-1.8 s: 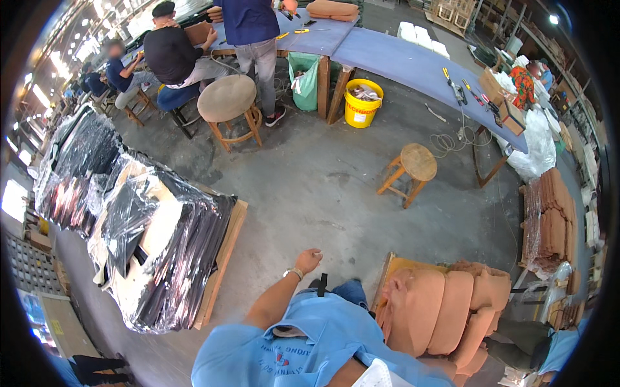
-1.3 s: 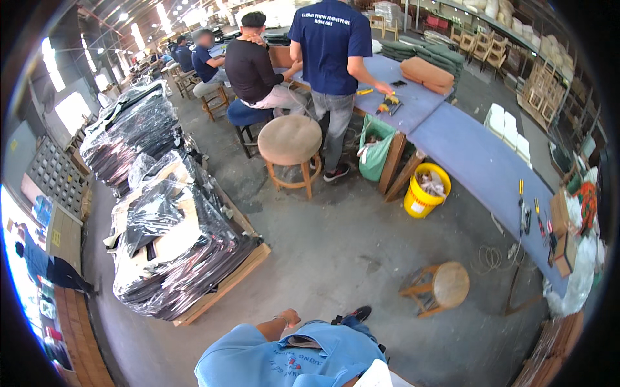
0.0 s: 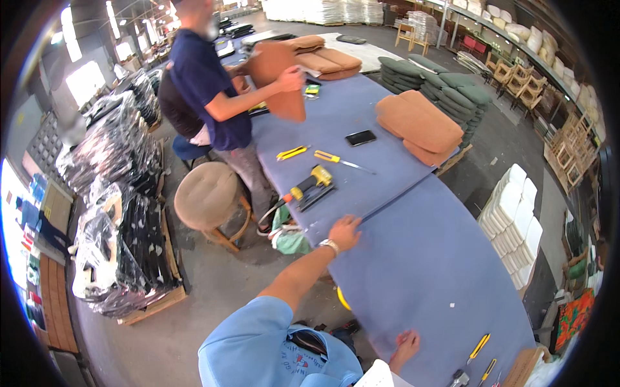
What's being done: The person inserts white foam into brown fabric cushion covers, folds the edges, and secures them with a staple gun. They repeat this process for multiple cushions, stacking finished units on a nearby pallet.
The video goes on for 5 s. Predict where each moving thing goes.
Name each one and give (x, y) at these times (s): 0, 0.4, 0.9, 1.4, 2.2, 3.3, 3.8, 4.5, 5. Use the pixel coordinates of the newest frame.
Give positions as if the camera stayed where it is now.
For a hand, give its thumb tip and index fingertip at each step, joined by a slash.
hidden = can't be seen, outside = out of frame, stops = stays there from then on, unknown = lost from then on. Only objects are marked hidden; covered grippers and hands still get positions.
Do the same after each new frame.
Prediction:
brown fabric-covered cushion: (417, 125) (417, 125) (420, 134) (420, 296) (413, 341) (433, 334) (433, 337) (430, 327) (489, 329)
left hand: (360, 233)/(360, 220) (347, 240)/(345, 219) (344, 240)/(342, 219) (347, 233)/(347, 212) (392, 290)/(384, 284) (437, 338)/(428, 318) (459, 335)/(470, 315) (391, 318)/(379, 293) (428, 328)/(423, 304)
right hand: (412, 333)/(411, 331) (435, 208)/(432, 210) (434, 157)/(434, 162) (413, 359)/(410, 358) (425, 370)/(429, 367) (473, 309)/(459, 315) (473, 312)/(462, 316) (481, 307)/(466, 312) (539, 300)/(525, 306)

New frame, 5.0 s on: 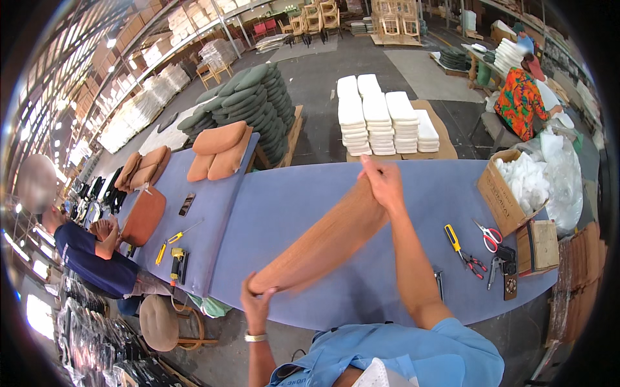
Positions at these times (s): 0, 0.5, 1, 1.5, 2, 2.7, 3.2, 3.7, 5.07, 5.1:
brown fabric-covered cushion: (322, 242) (317, 247) (294, 256) (296, 252) (317, 240) (333, 268) (288, 270) (337, 251) (343, 227) (342, 227)
left hand: (278, 286)/(259, 274) (318, 245)/(292, 219) (264, 239)/(267, 230) (285, 242)/(262, 218) (318, 291)/(294, 277) (271, 311)/(262, 298) (275, 244)/(255, 223) (328, 252)/(319, 226) (339, 240)/(322, 215) (338, 236)/(321, 212)
right hand: (359, 162)/(361, 181) (299, 194)/(310, 199) (272, 198)/(285, 206) (283, 189)/(294, 199) (315, 178)/(317, 193) (413, 203)/(394, 211) (360, 239)/(359, 232) (361, 194)/(351, 200) (356, 166)/(347, 175) (351, 167)/(344, 175)

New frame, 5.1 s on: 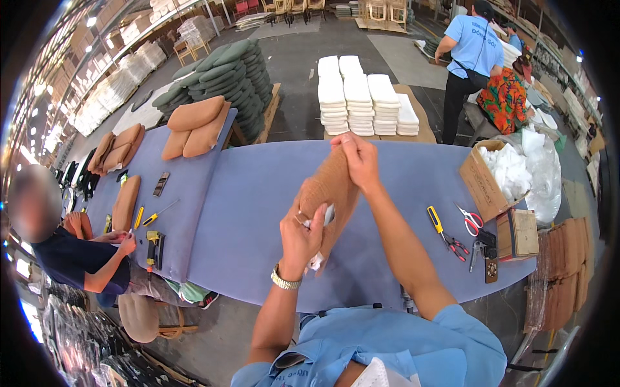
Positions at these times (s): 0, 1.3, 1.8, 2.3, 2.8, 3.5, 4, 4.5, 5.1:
brown fabric-covered cushion: (330, 200) (338, 187) (341, 188) (334, 195) (323, 193) (315, 215) (290, 230) (290, 247) (280, 248)
left hand: (327, 210)/(308, 185) (343, 167)/(320, 142) (348, 172)/(329, 146) (330, 198)/(312, 171) (309, 179)/(296, 163) (303, 231)/(283, 203) (269, 252)/(245, 213) (274, 262)/(245, 228) (258, 260)/(235, 238)
right hand: (341, 139)/(332, 147) (343, 127)/(328, 139) (353, 125)/(338, 136) (332, 118)/(330, 144) (323, 116)/(320, 144) (352, 183)/(343, 199) (288, 166)/(292, 182) (343, 212)/(332, 219) (314, 201)/(311, 214)

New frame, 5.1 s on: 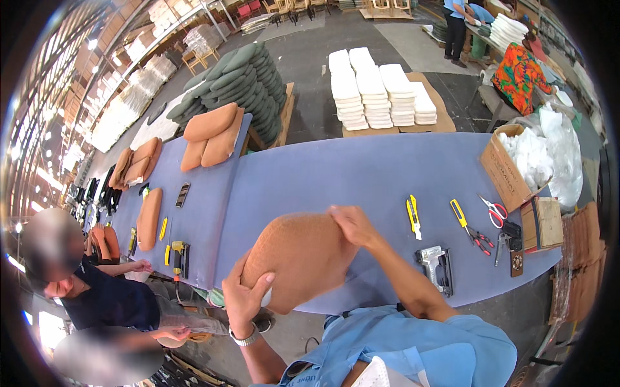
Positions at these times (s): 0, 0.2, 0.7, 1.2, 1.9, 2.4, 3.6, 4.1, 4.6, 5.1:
brown fabric-covered cushion: (299, 259) (305, 261) (293, 259) (304, 272) (298, 243) (302, 232) (314, 229) (314, 224) (340, 213) (366, 218)
left hand: (277, 274)/(254, 253) (288, 268)/(261, 245) (269, 277)/(245, 253) (268, 295)/(257, 262) (285, 247)/(270, 221) (269, 234)/(258, 211) (312, 238)/(297, 198) (309, 228)/(293, 193) (338, 234)/(324, 193) (340, 238)/(341, 210)
right hand: (332, 210)/(331, 222) (282, 206)/(293, 216) (330, 210)/(331, 222) (383, 239)/(370, 247) (315, 181)/(324, 193) (360, 193)/(357, 207) (305, 168)/(313, 180) (312, 155)/(319, 171) (348, 136)/(345, 154) (384, 133)/(373, 152)

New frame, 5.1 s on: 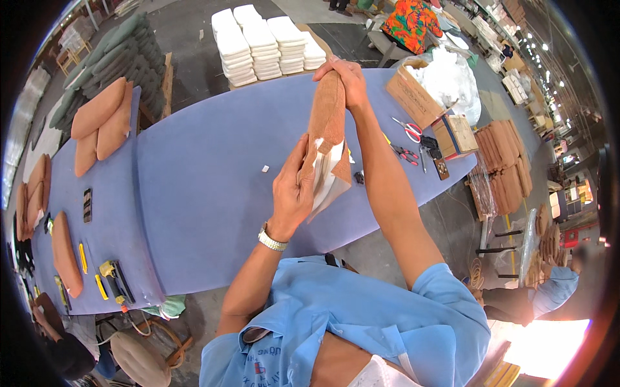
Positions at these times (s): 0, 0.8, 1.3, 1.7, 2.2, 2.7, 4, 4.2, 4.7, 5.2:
brown fabric-covered cushion: (327, 140) (294, 161) (318, 157) (322, 150) (332, 143) (332, 148) (277, 161) (267, 155) (260, 140) (269, 134)
left hand: (312, 165)/(301, 137) (269, 143)/(266, 121) (300, 127)/(297, 111) (312, 137)/(298, 108) (330, 148)/(310, 105) (313, 177)/(306, 158) (249, 112)/(248, 112) (243, 115)/(240, 112) (244, 130)/(244, 122) (256, 128)/(257, 121)
right hand: (331, 59)/(316, 78) (293, 121)/(299, 101) (302, 134)/(317, 108) (295, 102)/(320, 107) (358, 68)/(336, 80) (372, 69)/(347, 85) (252, 104)/(253, 108) (248, 104)/(246, 109) (254, 112)/(254, 118) (269, 110)/(267, 118)

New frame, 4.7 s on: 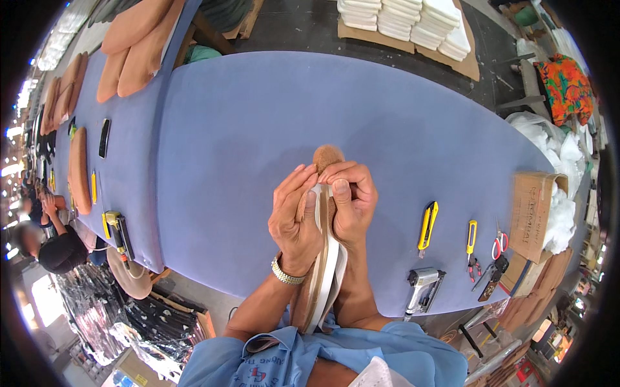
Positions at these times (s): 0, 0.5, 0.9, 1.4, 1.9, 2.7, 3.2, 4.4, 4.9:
brown fabric-covered cushion: (321, 242) (337, 246) (342, 244) (357, 249) (356, 243) (360, 240) (356, 237) (358, 234) (355, 230)
silver pneumatic staple gun: (423, 288) (423, 288) (423, 288) (423, 288) (425, 283) (426, 227) (424, 215) (414, 202) (408, 192)
left hand: (308, 192)/(315, 175) (327, 212)/(336, 194) (355, 168)/(369, 147) (380, 183)/(391, 153) (375, 186)/(382, 145) (386, 200)/(391, 150) (386, 200)/(392, 148) (404, 140)/(395, 169) (397, 133)/(390, 167)
right hand: (337, 179)/(334, 183) (363, 197)/(355, 198) (377, 202)/(370, 200) (407, 250)/(413, 240) (413, 296)/(436, 280) (425, 255)/(422, 197) (422, 239)/(415, 193) (413, 247)/(401, 172) (409, 244)/(393, 162)

